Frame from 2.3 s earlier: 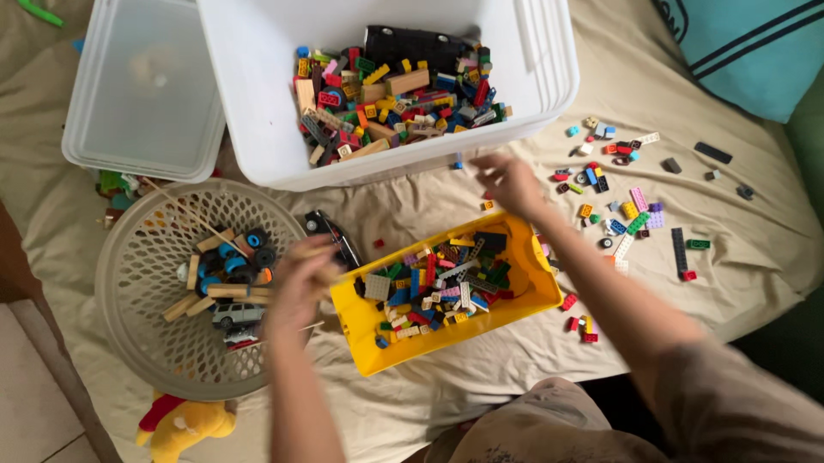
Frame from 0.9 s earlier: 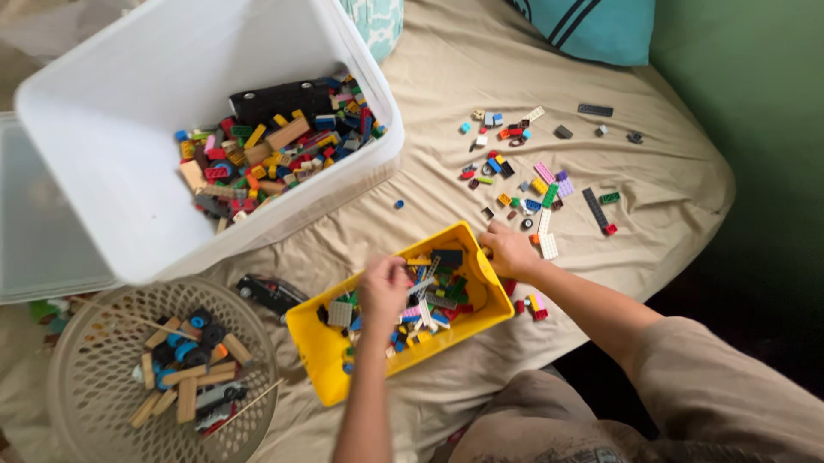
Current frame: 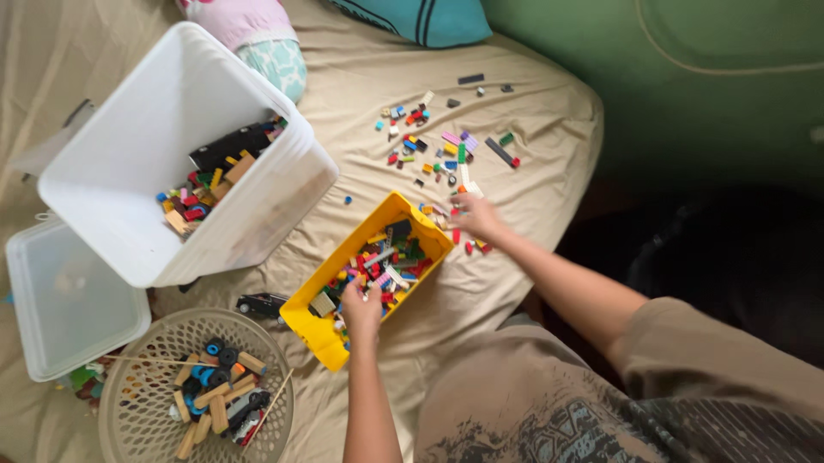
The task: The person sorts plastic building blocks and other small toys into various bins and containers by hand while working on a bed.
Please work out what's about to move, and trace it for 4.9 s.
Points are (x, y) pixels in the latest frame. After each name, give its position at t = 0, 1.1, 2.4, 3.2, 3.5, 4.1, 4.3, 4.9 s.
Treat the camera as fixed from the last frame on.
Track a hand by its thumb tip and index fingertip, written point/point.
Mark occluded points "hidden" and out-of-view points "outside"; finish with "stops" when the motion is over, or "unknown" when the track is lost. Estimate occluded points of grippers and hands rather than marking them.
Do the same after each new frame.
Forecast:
yellow plastic bin: (367, 279) (367, 279) (367, 279) (367, 279) (367, 279) (343, 281) (305, 287) (316, 292)
small round blue piece: (348, 199) (331, 204) hidden hidden hidden hidden hidden hidden
left hand: (377, 286)/(359, 279) (363, 203)/(326, 199) (374, 251)/(349, 234) (449, 168)/(430, 145) (437, 155)/(420, 133) (415, 279)/(395, 257) (356, 265)/(356, 255) (421, 252)/(396, 231)
right hand: (447, 221)/(449, 198) (485, 74)/(501, 69) (415, 177)/(408, 174) (449, 166)/(440, 138) (442, 155)/(421, 125) (391, 213)/(379, 204) (365, 191)/(340, 177) (421, 210)/(417, 205)

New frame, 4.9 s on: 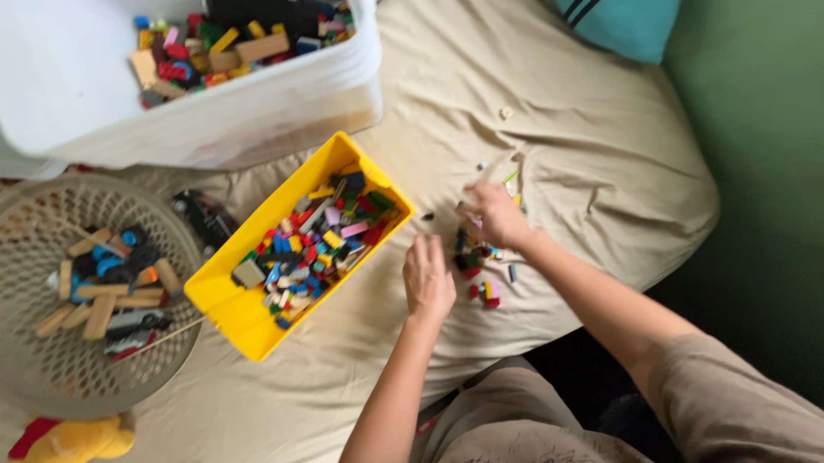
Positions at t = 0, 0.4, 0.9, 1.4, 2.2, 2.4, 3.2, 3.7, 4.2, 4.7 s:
small bunch of assorted bricks: (482, 251) (482, 251) (504, 240) (502, 240) (474, 247) (453, 241) (484, 277) stops
left hand: (444, 270)/(434, 233) (449, 272)/(425, 214) (483, 261)/(471, 204) (479, 250)/(472, 219) (103, 312)/(99, 308) (180, 307)/(168, 293) (386, 330)/(384, 317) (391, 292)/(392, 277) (372, 235)/(369, 224) (324, 258)/(324, 260)
right hand: (471, 221)/(470, 214) (499, 145)/(506, 135) (517, 201)/(510, 183) (521, 193)/(520, 191) (454, 234)/(480, 196) (429, 251)/(441, 227) (417, 205)/(415, 190) (448, 229)/(448, 223) (386, 233)/(384, 219) (434, 201)/(423, 195)

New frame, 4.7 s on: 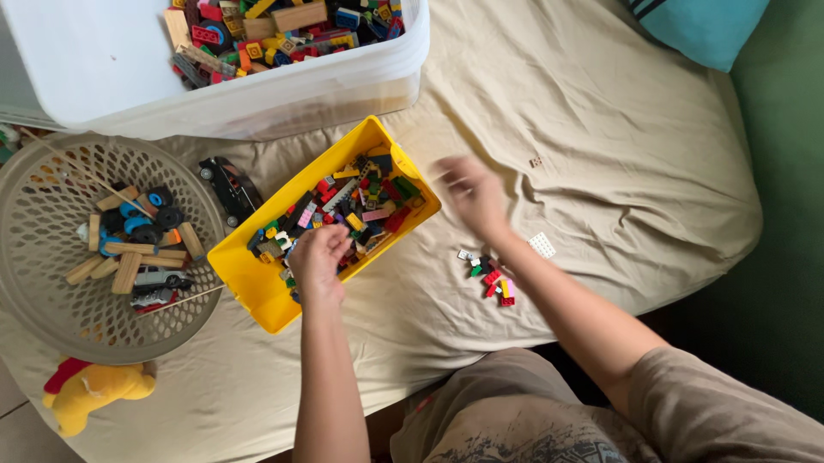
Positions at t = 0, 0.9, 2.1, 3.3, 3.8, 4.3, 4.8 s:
small bunch of assorted bricks: (493, 274) (493, 274) (493, 274) (474, 240) hidden hidden hidden
thin lime green brick: (485, 178) (485, 178) (485, 178) (485, 178) (485, 178) (485, 178) (518, 219)
left hand: (332, 229)/(332, 231) (383, 174)/(385, 180) (378, 240)/(380, 230) (469, 255)/(465, 218) (335, 261)/(338, 248) (383, 289)/(387, 282) (308, 253)/(294, 238)
right hand: (449, 182)/(439, 175) (427, 168)/(423, 163) (475, 158)/(477, 156) (471, 238)/(468, 216) (466, 238)/(463, 212) (441, 276)/(447, 258) (517, 244)/(506, 226)

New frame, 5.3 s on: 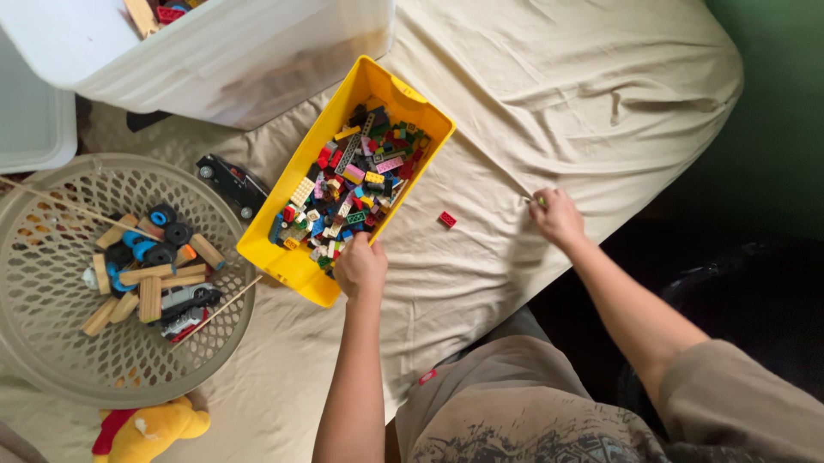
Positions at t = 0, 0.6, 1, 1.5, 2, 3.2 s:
red building brick: (447, 220) (447, 220) (452, 220) (309, 80) stops
small red brick: (538, 202) (403, 193) hidden hidden hidden hidden
left hand: (376, 241)/(369, 238) (374, 244)/(372, 239) (374, 247)/(372, 238) (373, 242)/(366, 230) (392, 169)/(373, 155) (410, 225)/(409, 223)
right hand: (534, 206)/(537, 201) (433, 182)/(428, 170) (446, 229)/(445, 222) (447, 67)/(450, 31) (543, 82)/(579, 54) outside

